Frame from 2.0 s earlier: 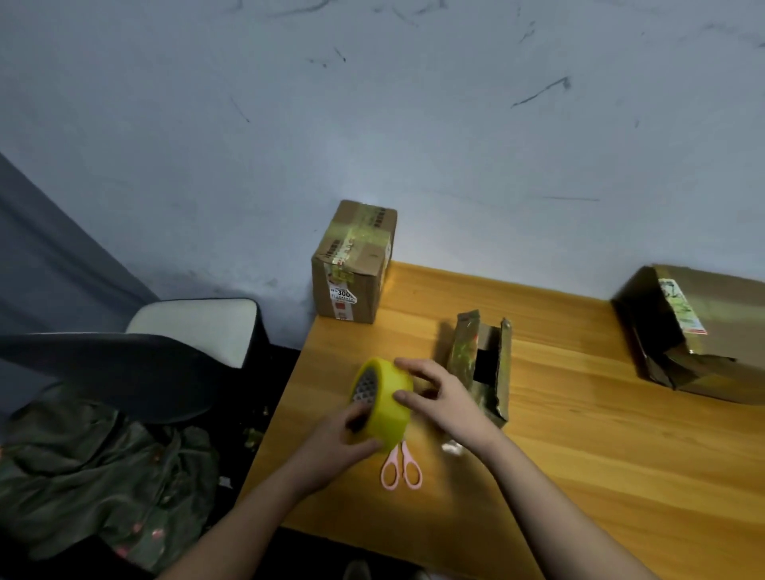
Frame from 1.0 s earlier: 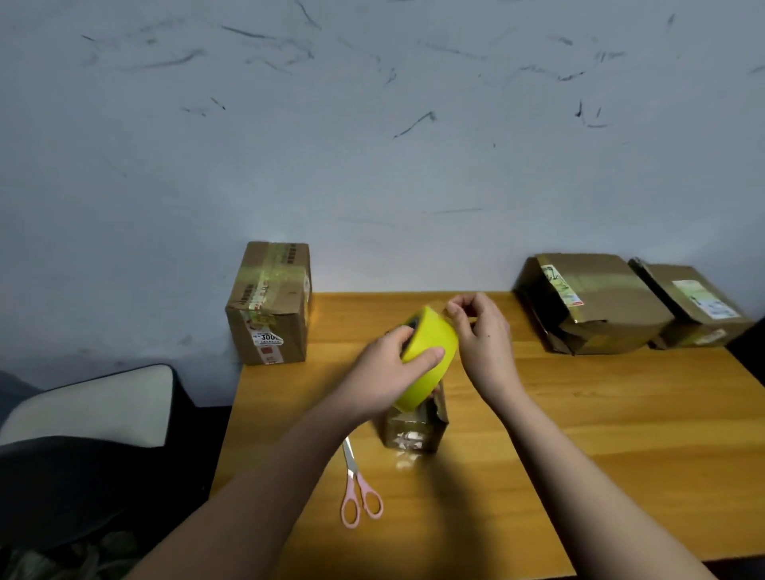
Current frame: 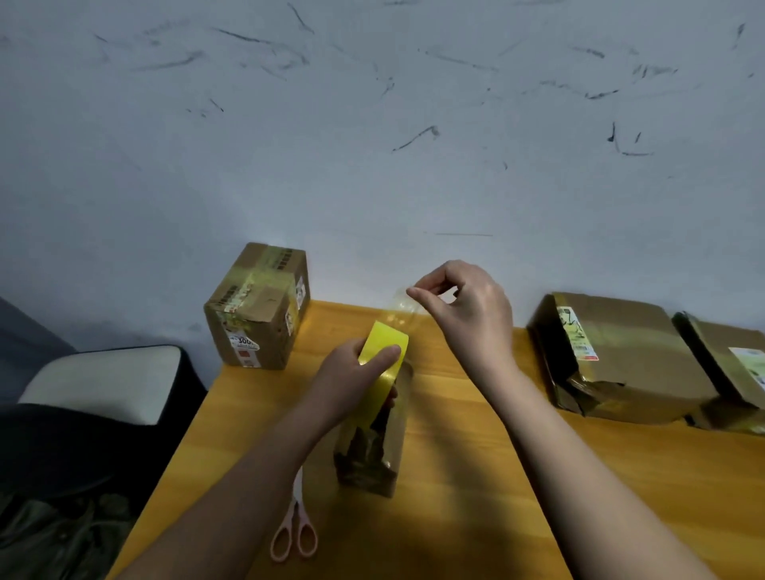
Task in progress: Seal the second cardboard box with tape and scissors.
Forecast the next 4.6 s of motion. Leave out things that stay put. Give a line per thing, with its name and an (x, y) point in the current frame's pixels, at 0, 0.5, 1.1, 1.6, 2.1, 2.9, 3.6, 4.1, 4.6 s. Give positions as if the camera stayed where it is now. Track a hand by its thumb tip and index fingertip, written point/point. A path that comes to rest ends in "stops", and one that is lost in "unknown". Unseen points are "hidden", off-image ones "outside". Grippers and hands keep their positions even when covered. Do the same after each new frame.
yellow tape roll: (378, 368) (359, 400) (355, 427) (367, 435) (379, 422) stops
left hand: (403, 341)/(391, 356) (376, 357)/(379, 384) (361, 378)/(375, 411) (379, 381)/(389, 414) (382, 385)/(391, 397) (380, 381)/(392, 397) (385, 391)/(393, 402) (380, 378)/(381, 379) (340, 415)/(399, 364)
right hand: (409, 289)/(420, 293) (412, 271)/(420, 272) (386, 347)/(391, 347) (384, 351)/(391, 349) (383, 353)/(389, 350) (391, 368)/(382, 359) (380, 364)/(376, 371) (398, 397)/(397, 395) (380, 419)/(395, 390)

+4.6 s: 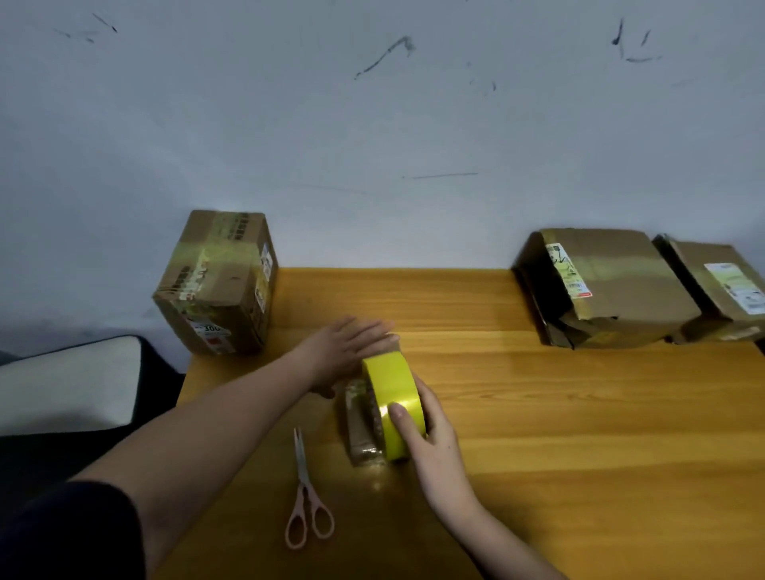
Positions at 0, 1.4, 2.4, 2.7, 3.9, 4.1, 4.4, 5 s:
yellow tape roll: (392, 404) (433, 401) (455, 413) (459, 413) (441, 433) (439, 436) (436, 438) (410, 465)
small cardboard box: (371, 409) (376, 407) (370, 399) (371, 399) (354, 399) (354, 398) (352, 398) (355, 380)
left hand: (338, 395)/(395, 332) (363, 433)/(364, 342) (427, 456)/(426, 359) (442, 462)/(441, 364) (428, 452)/(423, 368) (418, 445)/(430, 369) (401, 391)/(393, 339) (389, 403)/(362, 367)
right hand: (391, 406)/(400, 367) (417, 369)/(435, 368) (440, 386)/(460, 386) (441, 386)/(461, 385) (426, 412)/(448, 418) (427, 416)/(442, 421) (426, 414)/(437, 420) (402, 436)/(402, 457)

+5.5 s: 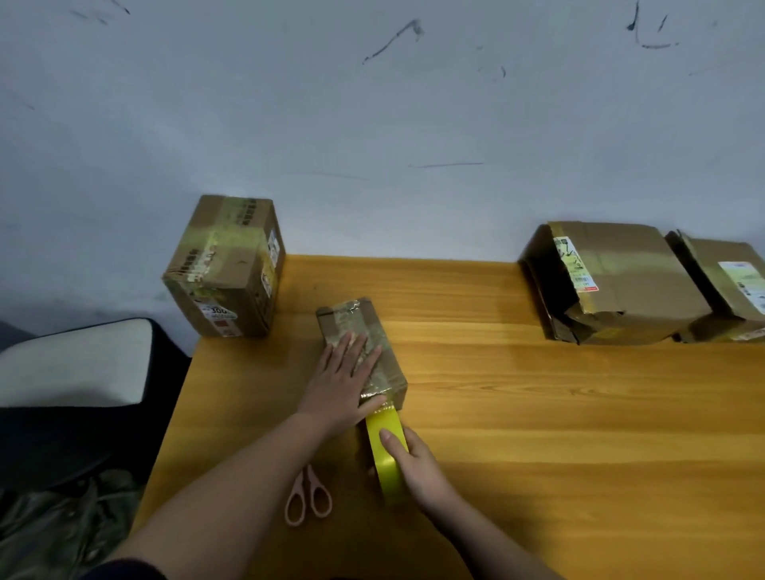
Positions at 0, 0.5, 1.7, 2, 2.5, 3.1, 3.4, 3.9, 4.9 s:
yellow tape roll: (387, 452) (384, 464) (373, 475) (373, 475) (373, 475) (373, 475) (380, 471) stops
pink-handled scissors: (307, 478) (307, 478) (307, 478) (302, 470) (276, 440) (370, 409) (446, 433) (437, 429) (418, 411)
left hand: (388, 398)/(379, 337) (386, 400)/(381, 342) (302, 387)/(293, 370) (314, 468)/(283, 462) (279, 427)/(286, 433) (368, 400)/(369, 388) (376, 425)/(368, 431) (383, 453)/(368, 447) (379, 473)/(374, 467)
right hand: (371, 422)/(374, 434) (380, 427)/(374, 441) (401, 412)/(402, 425) (319, 427)/(329, 435) (333, 406)/(336, 408) (370, 437)/(379, 445) (452, 450)/(467, 450) (443, 439)/(461, 442) (426, 425)/(445, 420)

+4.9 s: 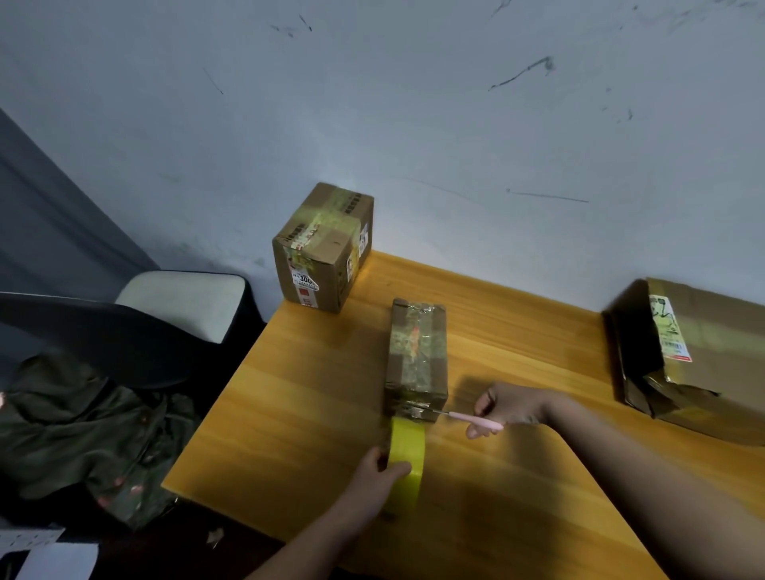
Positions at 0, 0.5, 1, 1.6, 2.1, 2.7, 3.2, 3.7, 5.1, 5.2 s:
yellow tape roll: (405, 464) (309, 420) (275, 434) (274, 421) (274, 421) (274, 421) (274, 421) (274, 421) (277, 436) (278, 436)
small cardboard box: (417, 358) (417, 358) (417, 358) (414, 354) (415, 350) (440, 375) (431, 375) (426, 377) (429, 382) (429, 382)
pink-handled scissors: (458, 416) (413, 448) (361, 453) (367, 457) stops
left hand: (406, 461)/(402, 456) (333, 433)/(319, 414) (301, 463)/(292, 434) (416, 392)/(412, 352) (410, 404)/(416, 344) (435, 336)/(431, 329) (437, 325)/(426, 340) (400, 318)/(411, 338) (297, 484)/(286, 434) (288, 477)/(286, 443)
right hand: (462, 433)/(482, 434) (421, 461)/(434, 464) (369, 465)/(378, 444) (413, 384)/(424, 348) (414, 396)/(427, 353) (480, 353)/(489, 334) (445, 334)/(448, 363) (466, 340)/(459, 341) (393, 384)/(390, 378) (365, 404)/(362, 400)

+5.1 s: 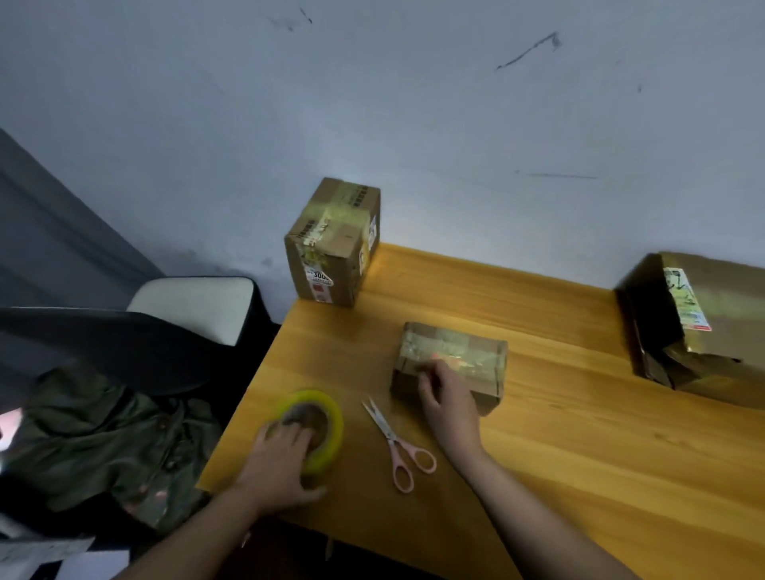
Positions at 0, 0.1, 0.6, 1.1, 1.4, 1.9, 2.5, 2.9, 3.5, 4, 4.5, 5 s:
yellow tape roll: (306, 431) (307, 430) (329, 397) (378, 375) (414, 363) (432, 371) (447, 375) (437, 430) (448, 441) (438, 444) stops
left hand: (331, 476)/(314, 429) (321, 470)/(315, 437) (335, 424)/(332, 397) (383, 386)/(379, 377) (431, 377)/(416, 359) (464, 335)/(455, 352) (465, 348)/(460, 357) (457, 373)/(467, 407) (449, 383)/(467, 416) (439, 391)/(452, 424) (444, 379)/(434, 414) (438, 381)/(420, 407)
right hand: (420, 372)/(415, 366) (392, 393)/(388, 390) (340, 389)/(347, 360) (403, 344)/(404, 345) (449, 325)/(451, 328) (477, 299)/(487, 304) (498, 273)/(515, 282) (478, 277)/(491, 279) (455, 315)/(462, 315) (449, 329)/(457, 335) (418, 326)/(431, 314) (407, 312)/(417, 295)

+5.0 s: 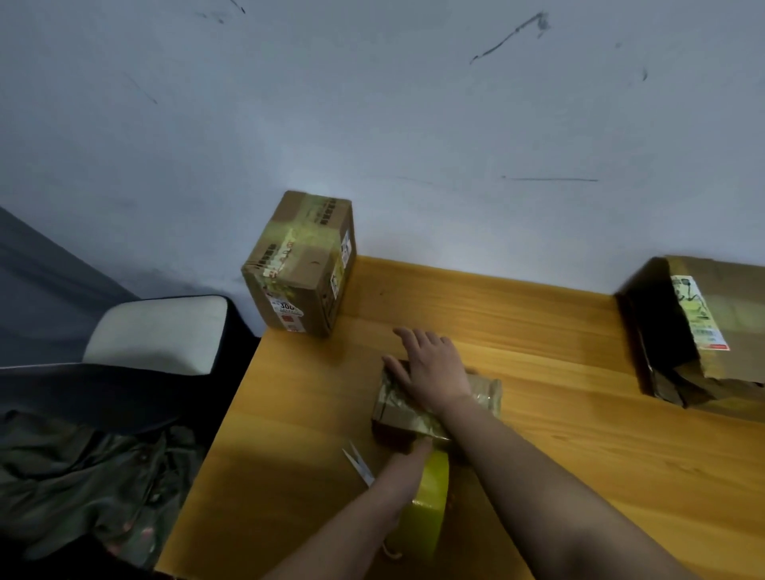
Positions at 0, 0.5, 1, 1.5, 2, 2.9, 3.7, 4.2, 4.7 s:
yellow tape roll: (423, 502) (419, 482) (410, 479) (402, 469) (456, 378) (467, 380) (415, 402) (400, 412) (404, 405)
small cardboard box: (436, 410) (443, 401) (445, 401) (443, 401) (464, 413) (478, 413) (471, 403) (470, 404) (473, 411)
left hand: (425, 429)/(408, 454) (440, 420)/(439, 453) (429, 440)/(425, 464) (429, 427)/(415, 448) (484, 394)/(464, 341) (490, 387)/(495, 339) (430, 413)/(422, 374) (417, 416)/(409, 377) (422, 424)/(419, 373)
right hand: (385, 352)/(397, 326) (429, 415)/(433, 358) (425, 420)/(434, 359) (431, 405)/(440, 352) (482, 365)/(474, 359) (481, 416)/(502, 368) (430, 368)/(462, 344) (424, 375)/(463, 334) (438, 383)/(491, 353)

